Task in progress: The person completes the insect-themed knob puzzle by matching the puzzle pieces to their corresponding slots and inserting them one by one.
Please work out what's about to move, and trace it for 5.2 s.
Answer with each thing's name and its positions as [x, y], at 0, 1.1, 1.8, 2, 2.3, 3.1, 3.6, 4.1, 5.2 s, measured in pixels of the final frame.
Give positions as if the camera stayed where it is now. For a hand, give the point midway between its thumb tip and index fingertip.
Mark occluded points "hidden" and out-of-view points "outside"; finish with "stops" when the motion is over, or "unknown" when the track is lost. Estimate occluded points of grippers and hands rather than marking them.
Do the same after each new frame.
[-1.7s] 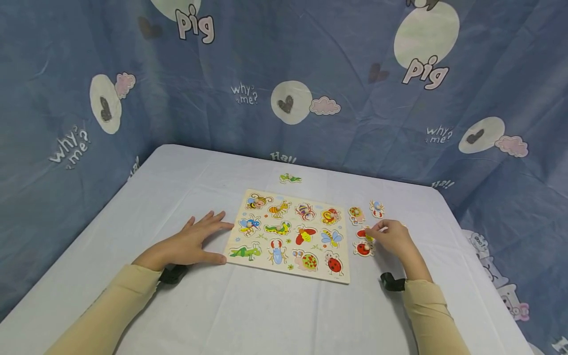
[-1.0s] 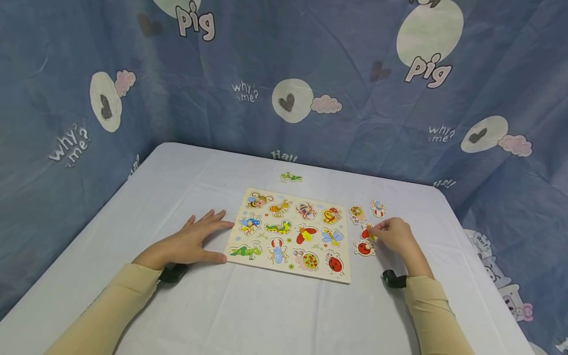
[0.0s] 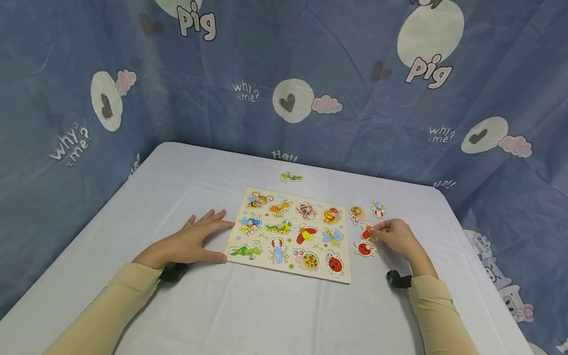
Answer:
red-winged firefly puzzle piece: [369, 233] [348, 226] [316, 230] [308, 232] stops
right hand: [363, 233] [341, 224] [310, 229] [304, 231] [299, 232] [297, 234] [299, 232] [310, 224] [361, 216]

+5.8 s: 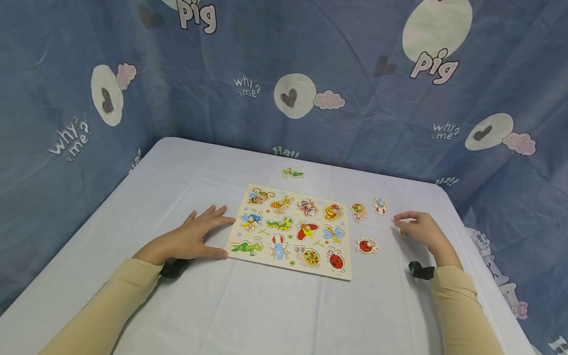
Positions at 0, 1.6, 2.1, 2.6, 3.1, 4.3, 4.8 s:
blue-winged dragonfly puzzle piece: [402, 230] [400, 229] [400, 228] [397, 230] [393, 232] [381, 226] [365, 223]
right hand: [385, 220] [395, 226] [396, 226] [393, 232] [388, 232] [375, 227] [359, 225]

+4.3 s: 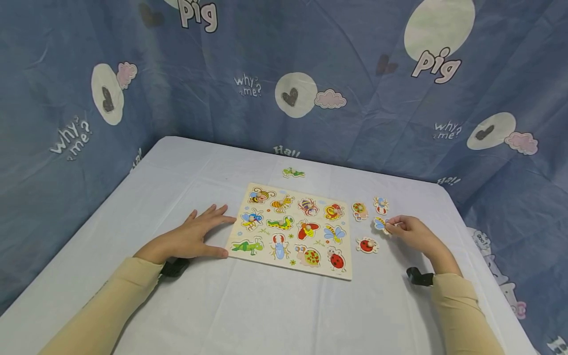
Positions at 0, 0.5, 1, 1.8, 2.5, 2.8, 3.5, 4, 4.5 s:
blue-winged dragonfly puzzle piece: [382, 226] [366, 223] [347, 227] [332, 232] stops
right hand: [376, 226] [360, 225] [343, 226] [327, 234] [327, 235] [326, 229] [310, 186] [296, 174] [284, 173]

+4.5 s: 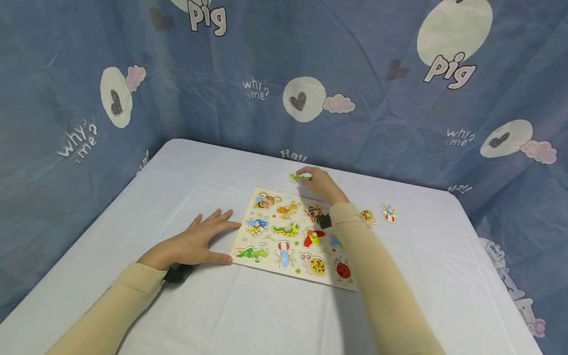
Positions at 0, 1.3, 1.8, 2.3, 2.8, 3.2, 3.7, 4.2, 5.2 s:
green grasshopper puzzle piece: [299, 178] [297, 178] [300, 180] [311, 184] [312, 187] [312, 188] [313, 187] [311, 188] [298, 204]
right hand: [290, 177] [290, 176] [294, 181] [304, 187] [305, 186] [304, 186] [308, 187] [308, 187] [294, 203]

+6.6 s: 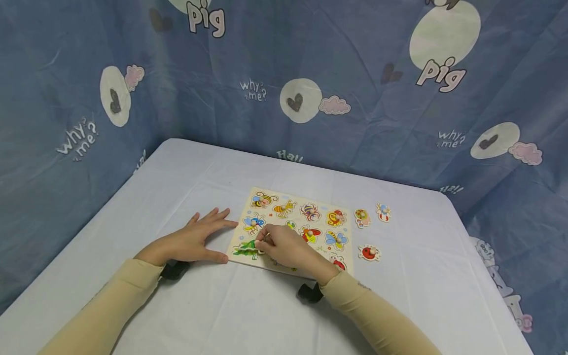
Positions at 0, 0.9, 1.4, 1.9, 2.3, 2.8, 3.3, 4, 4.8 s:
right hand: [248, 244] [242, 250] [243, 249] [266, 236] [293, 222] [324, 209] [355, 205] [368, 212] [373, 210]

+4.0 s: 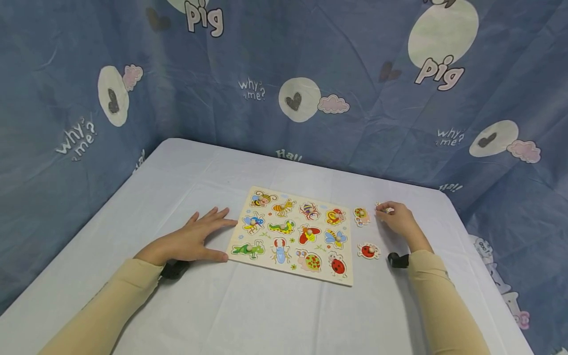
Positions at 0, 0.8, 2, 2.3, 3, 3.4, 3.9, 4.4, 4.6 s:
blue stag beetle puzzle piece with red pincers: [382, 210] [383, 211] [384, 214] [385, 216] [385, 218] [385, 217] [379, 218] [371, 219] [364, 219]
right hand: [368, 210] [372, 208] [379, 217] [379, 220] [376, 218] [376, 219] [372, 219] [361, 219] [356, 219]

